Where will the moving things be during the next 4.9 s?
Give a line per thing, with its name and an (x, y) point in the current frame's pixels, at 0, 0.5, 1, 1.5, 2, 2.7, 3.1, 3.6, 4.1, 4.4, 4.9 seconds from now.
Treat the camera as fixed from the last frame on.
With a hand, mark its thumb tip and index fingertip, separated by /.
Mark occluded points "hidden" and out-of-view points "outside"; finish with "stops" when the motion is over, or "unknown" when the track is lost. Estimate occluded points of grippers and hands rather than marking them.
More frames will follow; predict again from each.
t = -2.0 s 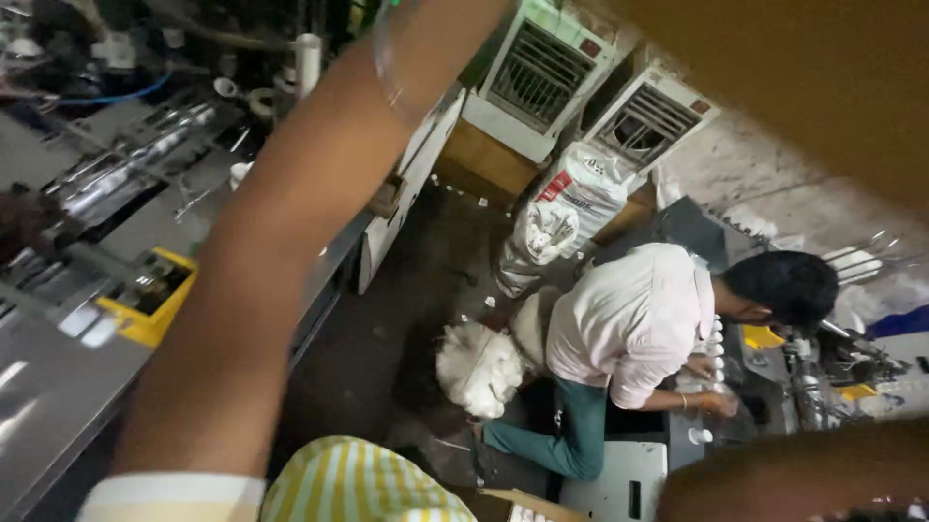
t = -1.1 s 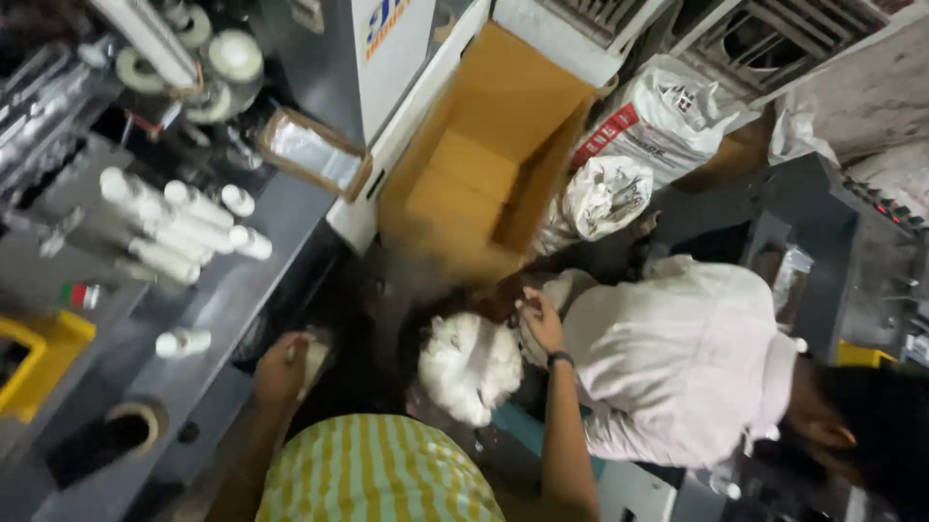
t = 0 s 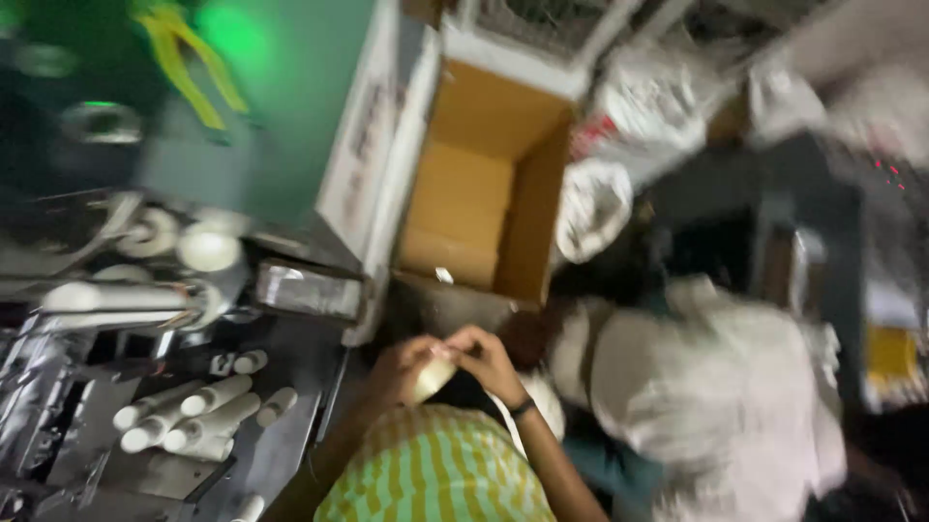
pale yellow tape roll: (433, 377) (393, 163) outside stops
long stack of white paper cups: (116, 299) (116, 299) (116, 299) (29, 243) outside (249, 488) (320, 391) (337, 340) (320, 347) (372, 293) (479, 265)
short stack of white paper cups: (191, 442) (191, 442) (191, 442) (191, 442) (191, 442) (191, 442) (191, 442) (159, 469) outside outside (387, 257)
left hand: (437, 356)/(441, 352) (449, 232)/(463, 179) (414, 238)/(388, 215) outside outside (222, 481)/(238, 461) (223, 442)/(216, 440) (194, 464)/(196, 470) outside outside (379, 344)/(359, 320)
right hand: (449, 352)/(449, 346) (502, 291)/(524, 261) (336, 321)/(317, 296) (91, 319)/(37, 263) outside outside/(213, 519) (330, 467)/(322, 446) (374, 426)/(359, 409) (289, 402)/(268, 383) (304, 316)/(290, 290) (417, 297)/(411, 277)

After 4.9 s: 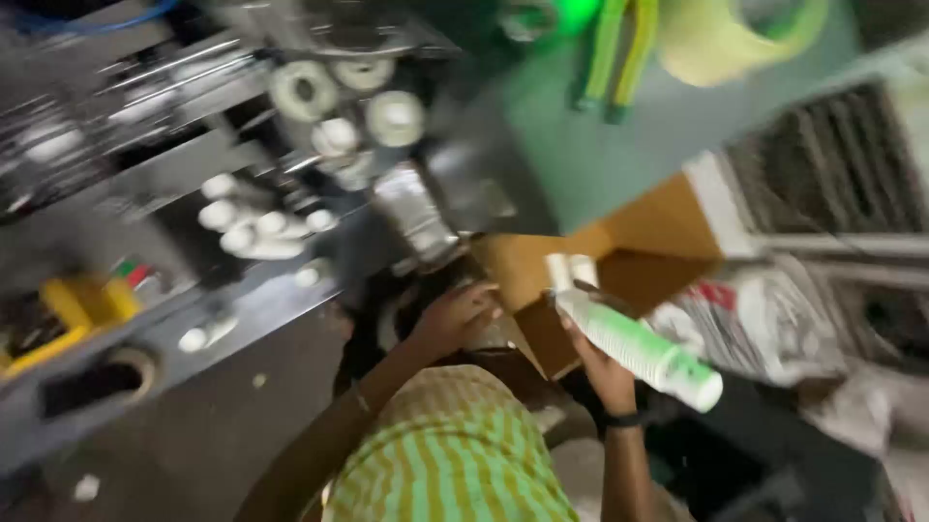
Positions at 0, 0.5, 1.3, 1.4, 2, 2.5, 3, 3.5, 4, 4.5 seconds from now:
long stack of white paper cups: (639, 349) (386, 357) (65, 420) outside outside outside outside stops
short stack of white paper cups: (206, 335) (206, 335) outside outside outside stops
stack of white paper cups: (311, 273) (311, 273) (311, 273) (311, 273) (311, 273) (311, 273) (311, 273) (305, 274) (350, 252) (384, 207)
left hand: (492, 324)/(492, 290) (256, 353)/(243, 344) outside outside outside outside outside outside (32, 487)/(30, 451) (75, 462)/(68, 434)
right hand: (566, 325)/(575, 305) (323, 376)/(313, 349) (41, 498)/(11, 478) outside outside outside outside (193, 338)/(223, 319) (290, 268)/(308, 254) (317, 213)/(332, 206)

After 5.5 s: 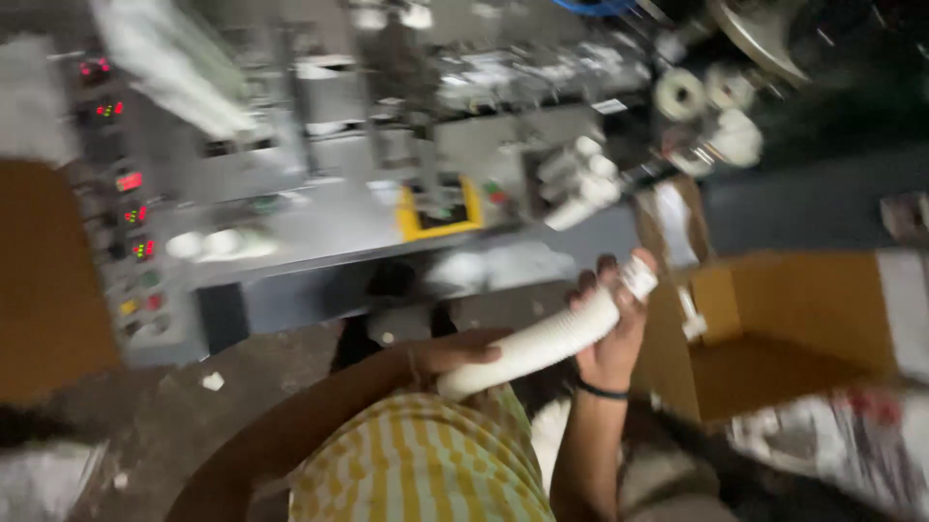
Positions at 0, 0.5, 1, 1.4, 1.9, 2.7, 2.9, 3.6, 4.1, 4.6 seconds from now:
stack of white paper cups: (549, 334) (332, 219) (266, 230) stops
stack of white paper cups: hidden (285, 330) (248, 332) (289, 306) (344, 222) (296, 225) stops
stack of white paper cups: hidden hidden hidden hidden (260, 306) (286, 293) (293, 285) (616, 201) (587, 221) (588, 274)
left hand: (492, 344)/(526, 347) (213, 349)/(239, 311) (170, 345)/(183, 316) (189, 326)/(234, 306) (241, 315)/(247, 304) (254, 290)/(268, 286) (256, 286)/(282, 283) (438, 302)/(439, 295) (460, 298)/(461, 286) (490, 280)/(501, 284)
right hand: (618, 304)/(633, 254) (261, 257)/(285, 217) (214, 262)/(221, 219) (223, 264)/(230, 250) (272, 269)/(283, 240) (256, 251)/(254, 227) (270, 275)/(266, 245) (601, 199)/(631, 190) (567, 218)/(582, 206) (590, 241)/(605, 223)

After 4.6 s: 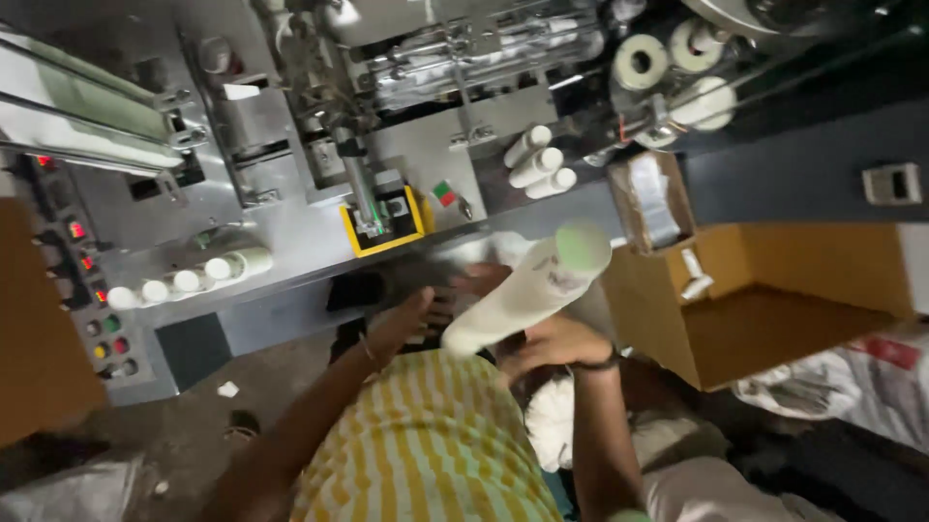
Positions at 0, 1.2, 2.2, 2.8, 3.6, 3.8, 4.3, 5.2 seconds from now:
stack of white paper cups: (525, 290) (246, 258) stops
stack of white paper cups: hidden (199, 381) (266, 285) (279, 248) stops
stack of white paper cups: hidden hidden (187, 380) (220, 359) (561, 177) (545, 194) (405, 331) (253, 270)
left hand: (428, 304)/(445, 304) (183, 374)/(177, 340) (201, 370)/(215, 356) (192, 346)/(235, 337) (370, 334)/(374, 323) (388, 326)/(386, 324) (381, 309)/(414, 334) (200, 373)/(218, 350)
right hand: (518, 260)/(534, 237) (230, 292)/(230, 256) (237, 323)/(245, 285) (268, 335)/(273, 304) (544, 183)/(572, 165) (515, 202)/(523, 182) (408, 351)/(411, 256) (272, 275)/(287, 246)

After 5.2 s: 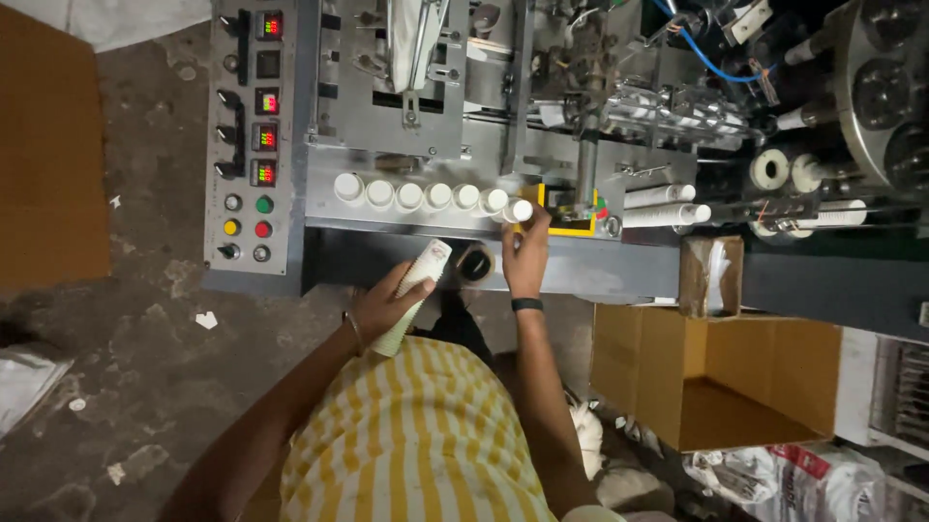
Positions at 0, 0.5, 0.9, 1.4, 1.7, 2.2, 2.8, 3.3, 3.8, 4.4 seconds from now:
stack of white paper cups: (517, 212) (525, 213) (536, 217) (524, 208) stops
stack of white paper cups: (412, 297) (467, 293) (489, 298) (508, 309) (592, 288) (642, 242) (637, 233) stops
clear plastic sleeve bag: hidden hidden hidden hidden hidden hidden (721, 262) (790, 273) (878, 305) (679, 273)
left hand: (429, 284)/(428, 270) (471, 289)/(477, 266) (501, 286)/(497, 260) (498, 279)/(513, 303) (538, 273)/(549, 305) (571, 287)/(564, 290) (594, 301)/(588, 302) (655, 297)/(651, 287) (889, 333)/(885, 271) (664, 269)/(660, 268)
right hand: (506, 223)/(533, 203) (511, 266)/(524, 242) (552, 236)/(561, 216) (533, 290)/(528, 269) (565, 302)/(575, 279) (633, 244)/(652, 235) (720, 260)/(730, 262) (803, 282)/(812, 282) (880, 314)/(879, 309) (694, 286)/(718, 245)

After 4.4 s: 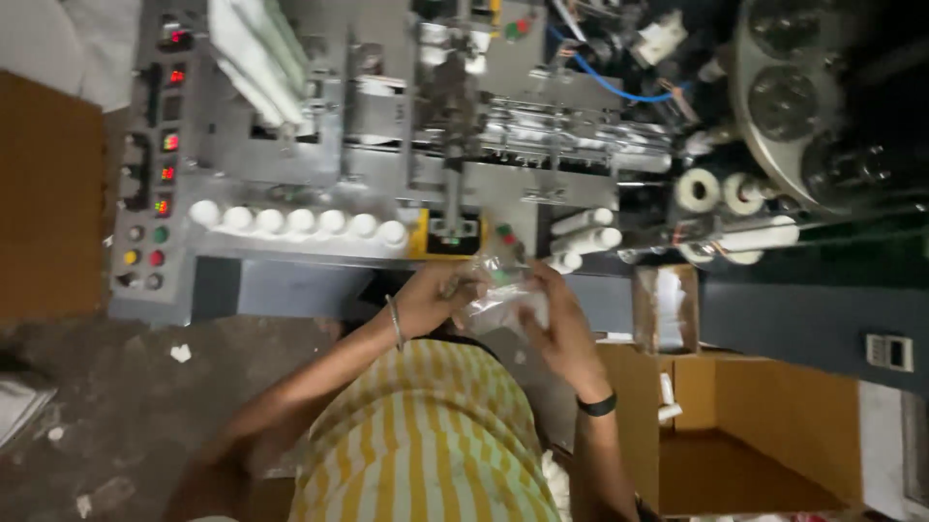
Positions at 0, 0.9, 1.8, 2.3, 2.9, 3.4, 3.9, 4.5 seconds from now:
stack of white paper cups: (392, 232) (392, 232) (392, 232) (401, 251) (386, 264) (365, 327) (355, 322) (340, 363)
clear plastic sleeve bag: (498, 294) (319, 308) (371, 235) (397, 266) (382, 282) (373, 340) (368, 342) (362, 359)
left hand: (483, 290)/(486, 290) (233, 318)/(228, 309) (364, 286)/(374, 267) (373, 287)/(383, 273) (356, 289)/(365, 277) (358, 331)/(366, 310) (339, 346)/(332, 331) (361, 331)/(370, 293)
right hand: (514, 309)/(527, 262) (378, 318)/(374, 308) (401, 274)/(394, 224) (404, 296)/(413, 282) (395, 286)/(400, 246) (393, 365)/(382, 333) (370, 372)/(377, 311) (395, 349)/(368, 324)

